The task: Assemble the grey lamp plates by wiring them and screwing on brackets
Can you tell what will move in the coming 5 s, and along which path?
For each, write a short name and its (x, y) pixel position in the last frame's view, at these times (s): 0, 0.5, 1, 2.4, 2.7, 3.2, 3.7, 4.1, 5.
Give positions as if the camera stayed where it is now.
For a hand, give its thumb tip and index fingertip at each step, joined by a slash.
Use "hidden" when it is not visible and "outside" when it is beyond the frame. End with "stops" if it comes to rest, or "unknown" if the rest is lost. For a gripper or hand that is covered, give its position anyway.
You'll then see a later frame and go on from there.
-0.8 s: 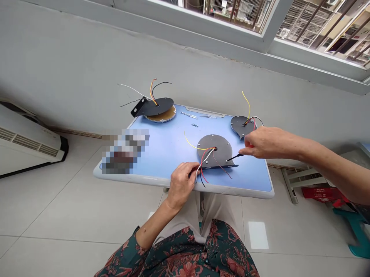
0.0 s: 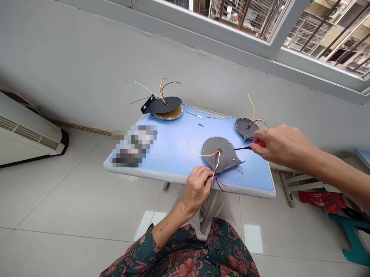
red-handled screwdriver: (252, 146) (236, 160) (224, 162) (224, 157) (243, 153) (248, 158) (261, 120) (257, 118) (239, 148)
grey lamp plate with bracket and wires: (220, 153) (218, 153) (216, 151) (218, 153) (221, 153) (223, 156) (240, 125) (239, 125) (232, 122)
left hand: (212, 174)/(215, 177) (212, 175)/(216, 176) (213, 173)/(217, 176) (211, 173)/(217, 176) (210, 173)/(216, 176) (215, 174)/(220, 178) (232, 136)/(234, 138) (234, 135)/(236, 137) (162, 100)/(163, 100)
right hand: (254, 145)/(260, 151) (239, 158)/(242, 163) (236, 160)/(232, 160) (225, 156)/(223, 158) (243, 159)/(250, 164) (239, 162)/(242, 166) (252, 126)/(253, 129) (249, 123)/(249, 126) (239, 148)/(239, 150)

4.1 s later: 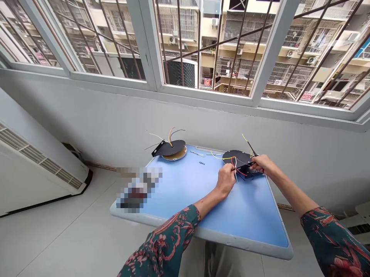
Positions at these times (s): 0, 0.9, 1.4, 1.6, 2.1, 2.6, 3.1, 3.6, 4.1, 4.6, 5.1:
red-handled screwdriver: (254, 152) (239, 186) (226, 201) (227, 200) (198, 153) (193, 147) (226, 184) (233, 196) (248, 190) (240, 190) (240, 190)
grey lamp plate with bracket and wires: (172, 149) (172, 149) (173, 148) (172, 148) (173, 148) (175, 148) (198, 185) (210, 199) (213, 199) (206, 202) (210, 201)
left hand: (232, 171)/(234, 173) (168, 145)/(169, 145) (167, 144)/(169, 147) (168, 146)/(169, 149) (154, 143)/(154, 146) (163, 141)/(162, 143) (184, 185)/(178, 181) (197, 195)/(192, 190) (194, 199)/(184, 183) (200, 230)/(202, 212) (207, 216)/(211, 204)
right hand: (247, 158)/(249, 161) (236, 187)/(238, 188) (220, 204)/(227, 210) (221, 205)/(229, 211) (189, 156)/(189, 159) (181, 147)/(184, 149) (208, 192)/(216, 194) (227, 209)/(230, 211) (245, 194)/(247, 192) (215, 195)/(217, 194) (209, 190)/(211, 195)

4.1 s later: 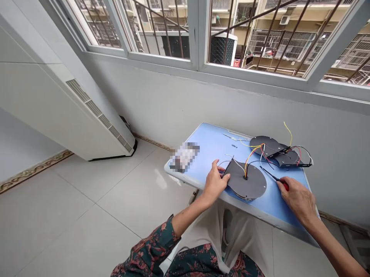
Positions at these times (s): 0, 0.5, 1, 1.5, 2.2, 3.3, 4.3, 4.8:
red-handled screwdriver: (278, 181) (275, 191) stops
grey lamp plate with bracket and wires: (246, 179) (243, 180) (244, 180) (243, 177) (253, 172) (246, 179) (263, 158) (265, 155)
left hand: (228, 175)/(220, 161) (238, 199)/(241, 186) (242, 191)/(245, 183) (233, 180)/(243, 178) (242, 169)/(250, 168) (243, 163)/(246, 167) (263, 123)/(261, 130) (272, 112)/(267, 125)
right hand: (279, 182)/(279, 182) (253, 175)/(252, 175) (243, 171)/(245, 175) (241, 166)/(243, 171) (247, 157)/(253, 164) (238, 167)/(248, 173) (257, 136)/(265, 144) (254, 139)/(265, 142)

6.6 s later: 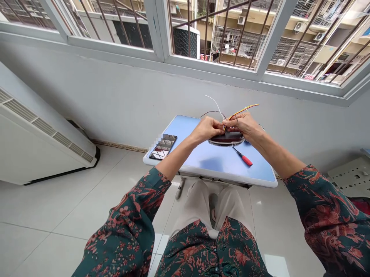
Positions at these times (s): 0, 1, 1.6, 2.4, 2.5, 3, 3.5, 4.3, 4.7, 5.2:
grey lamp plate with bracket and wires: (226, 136) (222, 141) (221, 141) (221, 138) (221, 139) (220, 140) (219, 141) (218, 149) stops
left hand: (225, 133)/(221, 136) (220, 137)/(218, 139) (218, 136)/(217, 139) (217, 132)/(216, 133) (217, 131)/(216, 133) (216, 134)/(216, 137) (216, 137)/(216, 139) (216, 144)/(215, 145) stops
right hand: (218, 124)/(225, 124) (221, 134)/(225, 133) (219, 134)/(221, 130) (217, 127)/(222, 130) (217, 126)/(222, 129) (215, 126)/(221, 127) (213, 128)/(219, 130) (225, 141)/(223, 140) (225, 139)/(223, 140) (215, 131)/(215, 131)

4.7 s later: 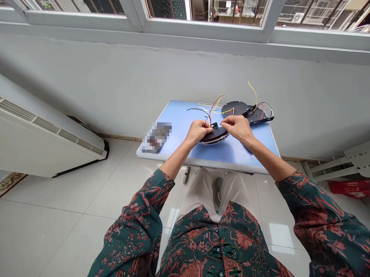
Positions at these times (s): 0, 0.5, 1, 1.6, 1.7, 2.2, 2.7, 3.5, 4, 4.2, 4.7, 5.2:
right hand: (223, 125)/(221, 126) (211, 115)/(211, 116) (209, 112)/(211, 115) (209, 112)/(209, 114) (209, 112)/(209, 114) (208, 114)/(211, 114) (205, 109)/(212, 111) (209, 116)/(209, 119) (211, 113)/(210, 114) (211, 111)/(210, 112) (211, 111)/(210, 112) (212, 111)/(213, 113)

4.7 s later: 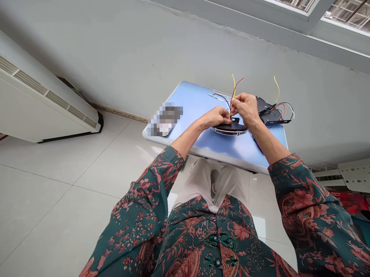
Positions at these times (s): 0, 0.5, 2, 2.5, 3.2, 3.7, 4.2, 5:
grey lamp plate with bracket and wires: (230, 127) (231, 128) (229, 134) (226, 130) (227, 130) (222, 136) stops
left hand: (232, 123)/(230, 125) (231, 122)/(232, 125) (227, 125)/(230, 127) (210, 124)/(211, 127) (217, 135)/(215, 124) (210, 137)/(208, 128) (212, 142)/(209, 127) (221, 153)/(212, 130)
right hand: (232, 102)/(231, 103) (233, 103)/(235, 104) (230, 130)/(232, 134) (232, 131)/(233, 129) (236, 133)/(239, 124) (233, 141)/(237, 129) (236, 147)/(238, 131) (231, 151)/(235, 132)

